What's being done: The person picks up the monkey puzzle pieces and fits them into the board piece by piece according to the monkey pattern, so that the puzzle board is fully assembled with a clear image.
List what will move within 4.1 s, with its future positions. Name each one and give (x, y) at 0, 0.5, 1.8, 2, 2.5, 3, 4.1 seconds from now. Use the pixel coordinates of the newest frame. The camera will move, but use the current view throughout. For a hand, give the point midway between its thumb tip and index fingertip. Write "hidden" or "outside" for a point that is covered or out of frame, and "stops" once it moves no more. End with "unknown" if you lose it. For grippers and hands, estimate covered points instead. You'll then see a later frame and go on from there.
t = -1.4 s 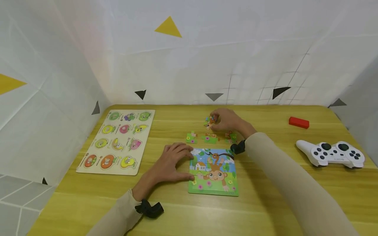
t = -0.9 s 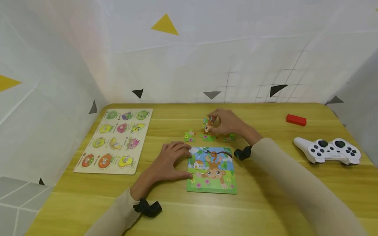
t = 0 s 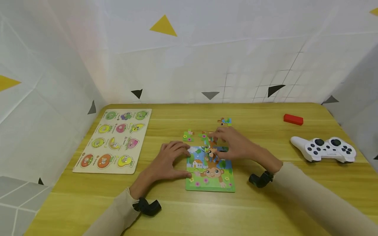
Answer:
monkey face puzzle piece: (210, 152) (212, 165) stops
right hand: (214, 144) (214, 161) (210, 172) (210, 172) (210, 171) (221, 144) (226, 121)

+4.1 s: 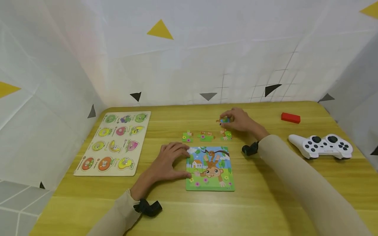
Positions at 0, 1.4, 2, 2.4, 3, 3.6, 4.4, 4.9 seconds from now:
blue puzzle piece with monkey ear and tree: (224, 121) (220, 147) (221, 163) (221, 163) (222, 165) (222, 165) (223, 165) hidden
right hand: (225, 121) (223, 143) (221, 163) (220, 163) (219, 169) (219, 169) (203, 141) (193, 133)

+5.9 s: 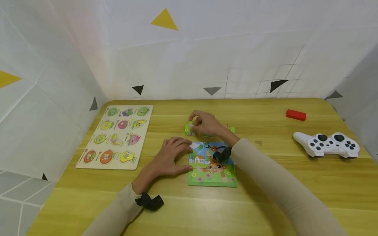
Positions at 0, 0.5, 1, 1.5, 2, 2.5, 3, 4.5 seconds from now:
green corner puzzle piece with yellow and pink flowers: (190, 130) (194, 137) (198, 164) (198, 172) stops
right hand: (193, 125) (197, 131) (203, 157) (203, 166) (201, 172) (202, 179) (204, 168) (211, 134)

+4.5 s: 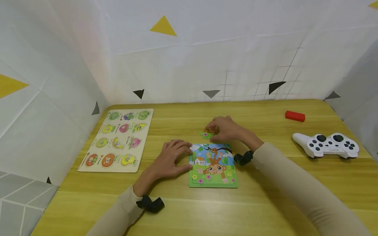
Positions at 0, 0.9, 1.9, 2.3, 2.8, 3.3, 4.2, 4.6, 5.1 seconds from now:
green edge puzzle piece with pink flower: (209, 134) (212, 154) (212, 176) stops
right hand: (211, 136) (214, 155) (215, 179) (214, 178) (213, 178) (214, 177) (234, 131) stops

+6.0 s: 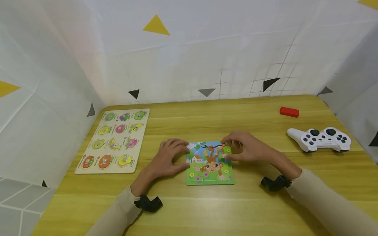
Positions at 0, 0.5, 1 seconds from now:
green corner puzzle piece with monkey paw: (224, 153) (224, 172) (223, 173)
right hand: (227, 151) (225, 172) (225, 173)

